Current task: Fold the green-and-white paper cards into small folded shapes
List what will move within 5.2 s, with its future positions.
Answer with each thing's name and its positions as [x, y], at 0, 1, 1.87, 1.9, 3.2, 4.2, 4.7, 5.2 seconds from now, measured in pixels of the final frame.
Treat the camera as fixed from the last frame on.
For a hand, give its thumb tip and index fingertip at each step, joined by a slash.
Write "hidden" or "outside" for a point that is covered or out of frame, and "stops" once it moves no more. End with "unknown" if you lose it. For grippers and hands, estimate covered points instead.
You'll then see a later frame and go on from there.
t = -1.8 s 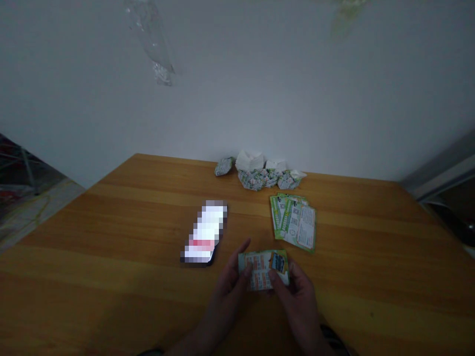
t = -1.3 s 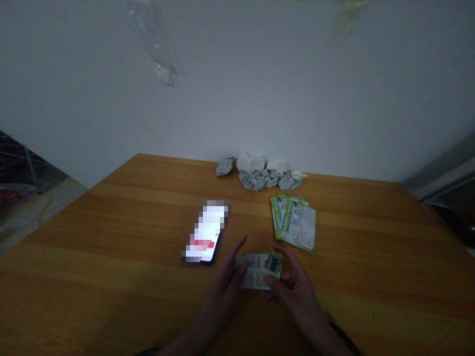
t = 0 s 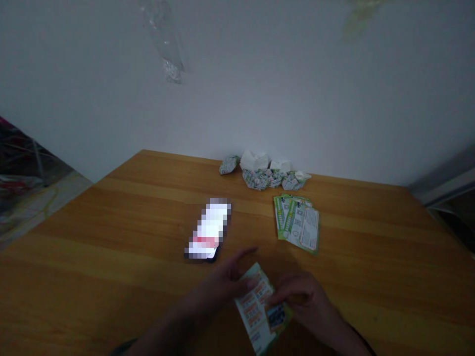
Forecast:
green-and-white printed paper card: [261, 309] [263, 258] [272, 254] [270, 254] [261, 267] [266, 257] [268, 261] [265, 261]
left hand: [256, 280]/[258, 249] [250, 254]/[254, 258] [235, 241]/[257, 241] [234, 241]/[256, 239] [257, 262]/[237, 228] [261, 266]/[263, 276] [258, 260]/[256, 241] [259, 261]/[266, 256]
right hand: [276, 299]/[271, 304] [271, 275]/[273, 282] [277, 264]/[276, 261] [277, 264]/[276, 262] [278, 274]/[271, 273] [273, 270]/[270, 268] [272, 266]/[272, 274] [272, 264]/[282, 266]

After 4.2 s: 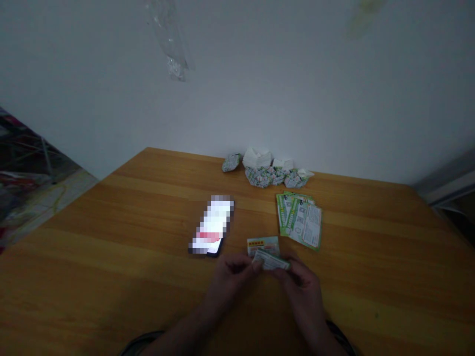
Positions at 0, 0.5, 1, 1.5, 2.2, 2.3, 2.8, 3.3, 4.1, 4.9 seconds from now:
green-and-white printed paper card: [267, 254] [269, 258] [266, 258] [262, 279] [264, 272] [258, 273] [260, 271] [259, 277] [258, 296] [261, 275]
left hand: [263, 262]/[265, 273] [260, 256]/[257, 238] [261, 257]/[268, 253] [258, 270]/[265, 270] [262, 262]/[264, 265] [257, 260]/[256, 270] [256, 261]/[258, 273] [257, 260]/[256, 276] [263, 268]/[265, 257] [264, 267]/[259, 275]
right hand: [274, 267]/[272, 265] [274, 263]/[274, 271] [274, 261]/[283, 263] [266, 270]/[267, 281] [272, 271]/[268, 283] [268, 271]/[265, 284] [267, 265]/[267, 273] [273, 287]/[267, 251] [268, 302]/[262, 288] [268, 274]/[268, 273]

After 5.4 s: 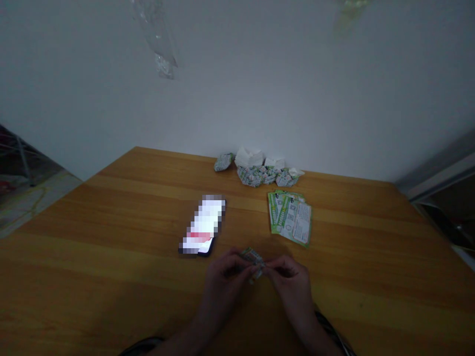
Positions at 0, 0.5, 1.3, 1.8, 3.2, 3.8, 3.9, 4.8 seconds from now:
green-and-white printed paper card: [254, 265] [252, 263] [251, 266] [253, 269] [261, 254] [251, 256] [253, 263] [260, 255]
left hand: [258, 266]/[255, 274] [251, 258]/[251, 262] [251, 257]/[249, 260] [257, 260]/[246, 238] [250, 254]/[244, 237] [246, 250]/[250, 251] [248, 254]/[252, 256] [248, 262]/[252, 256]
right hand: [263, 266]/[266, 270] [260, 264]/[260, 259] [262, 264]/[259, 274] [262, 262]/[262, 277] [249, 287]/[244, 258] [271, 274]/[273, 240] [272, 274]/[269, 243] [272, 262]/[268, 262]

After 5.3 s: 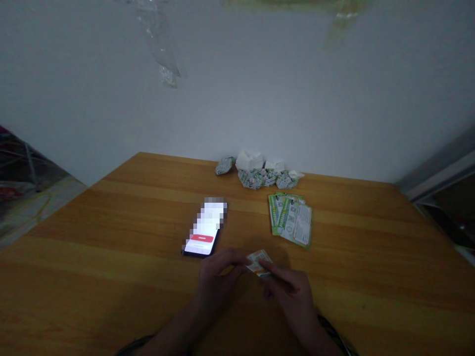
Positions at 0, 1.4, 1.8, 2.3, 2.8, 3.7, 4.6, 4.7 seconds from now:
green-and-white printed paper card: [259, 263] [267, 262] [263, 259] [267, 263] [269, 265] [260, 270] stops
left hand: [245, 264]/[248, 264] [256, 260]/[249, 256] [250, 254]/[242, 240] [256, 267]/[263, 252] [255, 269]/[265, 255] [256, 258]/[259, 264] [254, 265]/[255, 259] [253, 257]/[258, 251]
right hand: [265, 277]/[260, 262] [259, 262]/[264, 239] [266, 257]/[265, 236] [265, 283]/[262, 243] [268, 289]/[263, 245] [266, 264]/[267, 270] [269, 269]/[267, 270] [269, 270]/[265, 272]

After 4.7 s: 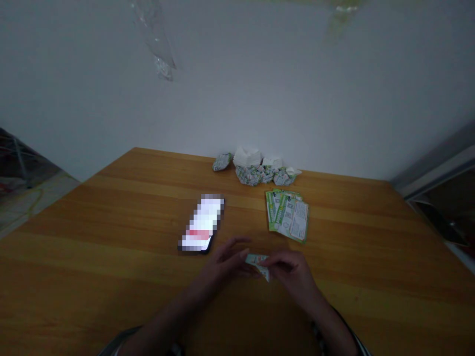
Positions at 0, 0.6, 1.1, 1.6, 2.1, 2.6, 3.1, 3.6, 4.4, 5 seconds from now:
green-and-white printed paper card: [259, 264] [258, 265] [257, 258] [261, 254] [260, 253] [264, 270] [261, 258] [261, 256] [257, 246] [255, 253]
left hand: [250, 254]/[255, 247] [258, 266]/[261, 257] [251, 253]/[256, 261] [252, 254]/[257, 247] [251, 259]/[256, 251] [255, 271]/[265, 256] [254, 270]/[255, 250] [254, 269]/[258, 253] [250, 256]/[255, 254] [247, 260]/[253, 261]
right hand: [266, 265]/[262, 268] [260, 262]/[259, 254] [262, 262]/[261, 243] [266, 263]/[261, 243] [265, 258]/[265, 270] [266, 262]/[265, 246] [261, 269]/[260, 246] [264, 271]/[259, 250] [265, 260]/[264, 257] [261, 264]/[258, 259]

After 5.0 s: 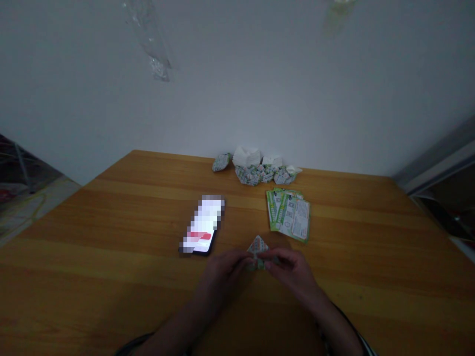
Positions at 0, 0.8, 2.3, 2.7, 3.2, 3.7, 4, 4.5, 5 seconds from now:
green-and-white printed paper card: [258, 252] [260, 257] [256, 259] [257, 253] [254, 252] [256, 252] [255, 253] [255, 254] [259, 264]
left hand: [250, 260]/[255, 260] [252, 256]/[254, 239] [250, 253]/[248, 247] [247, 252]/[250, 240] [253, 258]/[252, 247] [254, 262]/[253, 244] [255, 261]/[253, 244] [255, 265]/[253, 244] [253, 276]/[261, 252]
right hand: [264, 263]/[260, 258] [267, 257]/[264, 244] [264, 260]/[265, 250] [264, 262]/[264, 249] [260, 262]/[259, 253] [263, 261]/[259, 251] [259, 265]/[259, 249] [259, 265]/[258, 245] [270, 253]/[267, 232]

